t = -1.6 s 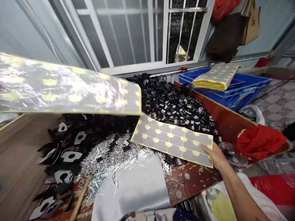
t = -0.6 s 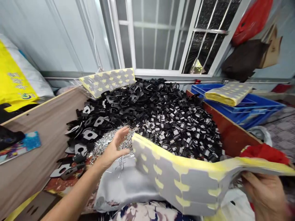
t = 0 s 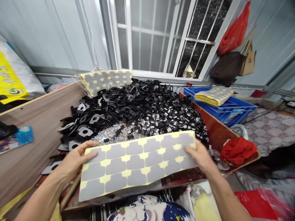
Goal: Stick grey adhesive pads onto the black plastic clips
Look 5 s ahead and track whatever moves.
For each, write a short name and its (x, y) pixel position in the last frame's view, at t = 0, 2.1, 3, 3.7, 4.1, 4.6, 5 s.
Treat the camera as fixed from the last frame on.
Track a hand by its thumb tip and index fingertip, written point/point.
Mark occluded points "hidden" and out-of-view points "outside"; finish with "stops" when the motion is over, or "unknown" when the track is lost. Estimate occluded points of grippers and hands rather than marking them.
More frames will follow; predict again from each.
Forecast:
yellow sheet of grey pads: (138, 165) (132, 164) stops
black plastic clip: hidden hidden (151, 109) (134, 151) (129, 155) stops
grey adhesive pad: hidden hidden (128, 177) (128, 177) (128, 177) (128, 177) (119, 207)
right hand: (184, 147)/(184, 141) (174, 94)/(179, 95) (148, 109)/(149, 108) (135, 153)/(132, 149) (135, 179)/(128, 176) (139, 171)/(137, 171) (129, 182)/(128, 187)

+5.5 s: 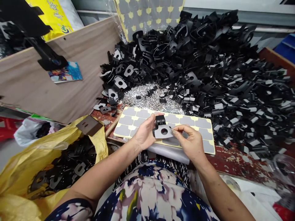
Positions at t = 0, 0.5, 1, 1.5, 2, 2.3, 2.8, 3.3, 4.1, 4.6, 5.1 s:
black plastic clip: (160, 126) (161, 126) (158, 125) (153, 121) (122, 67) hidden hidden hidden hidden hidden hidden
grey adhesive pad: (164, 131) (163, 131) (161, 133) (158, 126) (122, 70) hidden hidden hidden hidden hidden hidden
black plastic clip: (193, 79) (193, 79) (193, 79) (193, 79) (193, 79) (191, 79) (165, 117) (177, 121) (174, 128) (173, 128) (167, 127)
grey adhesive pad: (171, 140) (171, 140) (171, 140) (171, 140) (171, 140) (171, 140) (171, 140) (162, 166) (173, 134) (172, 135) (169, 134)
left hand: (156, 113)/(164, 115) (158, 114)/(164, 115) (167, 127)/(159, 118) (164, 123)/(154, 113) (118, 82)/(117, 69) (151, 105)/(150, 100) (172, 116)/(169, 107) (182, 122)/(180, 112) (172, 116)/(179, 118) (180, 131)/(177, 120) (175, 131)/(170, 120)
right hand: (173, 131)/(173, 132) (172, 129)/(171, 131) (167, 129)/(166, 131) (173, 127)/(169, 126) (183, 107)/(179, 107) (187, 84)/(183, 85) (181, 137)/(177, 134) (183, 161)/(178, 157) (183, 132)/(184, 129) (182, 133)/(181, 132) (180, 134)/(184, 126)

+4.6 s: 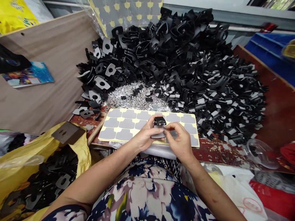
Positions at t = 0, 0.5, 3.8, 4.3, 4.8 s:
black plastic clip: (159, 126) (152, 126) hidden hidden hidden
black plastic clip: hidden hidden (161, 72) (161, 71) (143, 99)
left hand: (164, 129)/(162, 118) (159, 130)/(155, 118) (158, 74)/(162, 68) (162, 75)/(161, 72) (146, 101)/(149, 96)
right hand: (167, 130)/(166, 130) (165, 132)/(168, 123) (211, 129)/(206, 126) (175, 131)/(169, 131) (167, 127)/(162, 126)

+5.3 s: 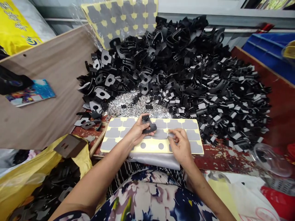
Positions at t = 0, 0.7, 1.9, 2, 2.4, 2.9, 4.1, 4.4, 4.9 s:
black plastic clip: (148, 125) (148, 124) (154, 132) (153, 132) (153, 132) (152, 132) (153, 133) (146, 131) (152, 132)
grey adhesive pad: (160, 134) (160, 134) (155, 137) (155, 137) (154, 138) (153, 137) (157, 140) (150, 137) (151, 141)
left hand: (152, 124)/(149, 116) (153, 123)/(148, 115) (148, 121)/(157, 121) (147, 121)/(157, 121) (146, 121)/(155, 121) (145, 121)/(154, 121) (157, 137)/(155, 126) (152, 130)/(148, 121) (153, 132)/(155, 124)
right hand: (169, 137)/(166, 133) (170, 135)/(167, 134) (164, 133)/(163, 134) (163, 133)/(162, 134) (162, 133)/(162, 134) (163, 133)/(162, 134) (159, 138)/(164, 134) (161, 141)/(165, 144) (157, 138)/(155, 138)

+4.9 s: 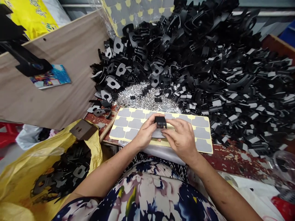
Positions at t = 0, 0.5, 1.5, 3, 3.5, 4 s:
black plastic clip: (160, 125) (148, 121) hidden hidden hidden hidden
grey adhesive pad: (159, 133) (151, 128) hidden hidden hidden hidden
black plastic clip: hidden hidden (200, 92) (155, 112) (157, 110) (158, 117)
grey adhesive pad: hidden hidden (151, 126) (151, 126) (144, 143) (164, 126)
left hand: (161, 125)/(164, 117) (155, 121)/(150, 113) (133, 87)/(133, 79) (159, 112)/(160, 103) (159, 110)/(160, 103) (153, 106)/(161, 107)
right hand: (165, 132)/(163, 132) (173, 136)/(172, 139) (200, 95)/(201, 89) (160, 130)/(156, 125) (148, 141)/(146, 145) (174, 123)/(173, 125)

